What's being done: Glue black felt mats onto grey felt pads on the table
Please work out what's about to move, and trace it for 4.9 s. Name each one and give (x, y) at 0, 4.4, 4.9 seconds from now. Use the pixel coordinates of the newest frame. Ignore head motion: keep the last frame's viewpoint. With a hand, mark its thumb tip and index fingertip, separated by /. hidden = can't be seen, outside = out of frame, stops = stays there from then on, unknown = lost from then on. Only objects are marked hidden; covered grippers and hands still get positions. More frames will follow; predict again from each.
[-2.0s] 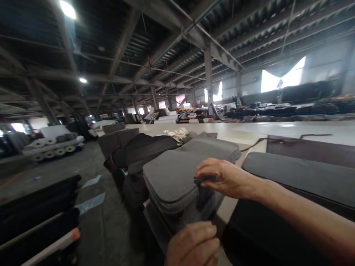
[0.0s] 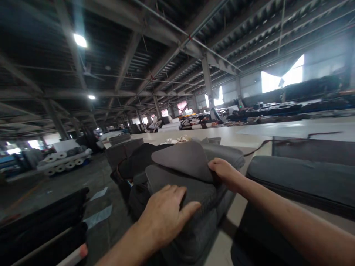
grey felt pad: (191, 159) outside outside
left hand: (198, 201)/(189, 195) (250, 220)/(248, 220) (250, 224)/(248, 225)

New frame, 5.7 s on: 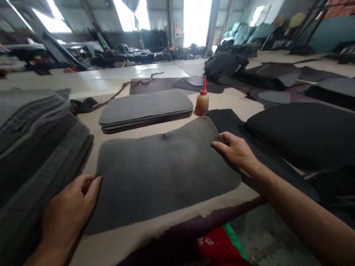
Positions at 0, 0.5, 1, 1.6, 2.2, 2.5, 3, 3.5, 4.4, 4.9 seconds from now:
grey felt pad: (164, 176) (157, 176) (157, 176) (166, 176) (168, 176) (165, 175) (163, 169) (165, 167) stops
right hand: (212, 143)/(214, 143) (210, 143)/(213, 142) (212, 147)/(216, 140) (177, 172)/(173, 155) (197, 157)/(201, 142) (176, 155)/(173, 143) (166, 146)/(161, 144) (167, 145)/(162, 137) (167, 146)/(161, 140) (175, 134)/(168, 135)

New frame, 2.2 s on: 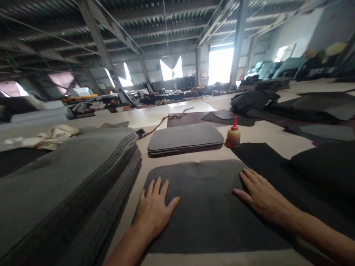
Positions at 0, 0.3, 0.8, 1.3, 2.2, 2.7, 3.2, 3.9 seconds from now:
grey felt pad: (202, 207) (202, 205) (197, 195) (197, 192) (195, 190) (198, 191) (198, 193) (200, 197)
left hand: (177, 196)/(169, 181) (194, 184)/(200, 183) (197, 177)/(199, 168) (197, 177)/(196, 164) (198, 183)/(197, 183) (199, 183)/(200, 182) (199, 181)/(199, 172) (177, 167)/(169, 158)
right hand: (234, 192)/(236, 175) (214, 186)/(209, 173) (201, 174)/(197, 171) (201, 173)/(197, 164) (202, 174)/(195, 167) (210, 164)/(203, 164) (207, 173)/(197, 166) (213, 172)/(217, 158)

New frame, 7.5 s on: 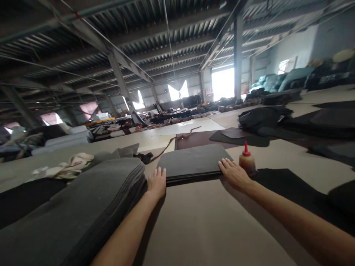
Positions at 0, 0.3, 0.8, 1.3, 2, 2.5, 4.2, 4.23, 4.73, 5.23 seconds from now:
black felt mat: outside outside outside outside outside outside (215, 254) (215, 253) (210, 253) (210, 253)
glue bottle with red nozzle: (247, 163) (247, 163) (247, 163) (247, 163) (247, 163) (247, 163) (247, 163) (247, 163) (253, 158) (210, 224)
left hand: (167, 181)/(166, 170) (183, 200)/(191, 185) (209, 218)/(208, 207) (210, 219)/(209, 209) (216, 235)/(216, 223) unknown
right hand: (230, 171)/(219, 164) (262, 211)/(246, 204) outside outside outside outside (250, 171)/(259, 161) (248, 170)/(256, 160) (244, 164)/(253, 158) (215, 244)/(203, 212)

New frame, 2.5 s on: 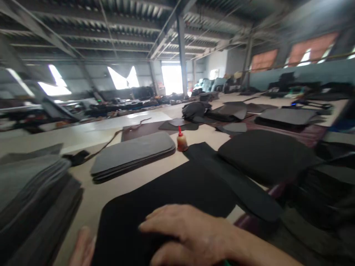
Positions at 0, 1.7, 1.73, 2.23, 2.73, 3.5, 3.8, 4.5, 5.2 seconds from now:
black felt mat: (164, 203) (154, 211) stops
glue bottle with red nozzle: (181, 142) (181, 142) (181, 142) (184, 138) (151, 193) (119, 234) (115, 239) (101, 229) (113, 184)
right hand: (156, 264)/(143, 231) (184, 147)/(189, 140) (183, 147)/(188, 140) (178, 142)/(184, 138) (152, 203)/(144, 186) (110, 247)/(112, 225) (103, 251)/(106, 232) (94, 236)/(92, 229) (109, 189)/(109, 180)

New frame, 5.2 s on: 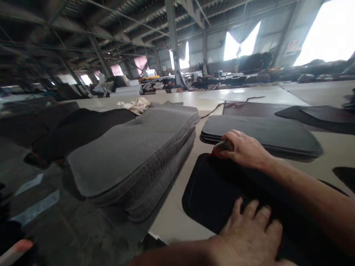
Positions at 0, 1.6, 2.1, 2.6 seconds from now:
left hand: outside/(282, 224) (242, 188)/(226, 171) stops

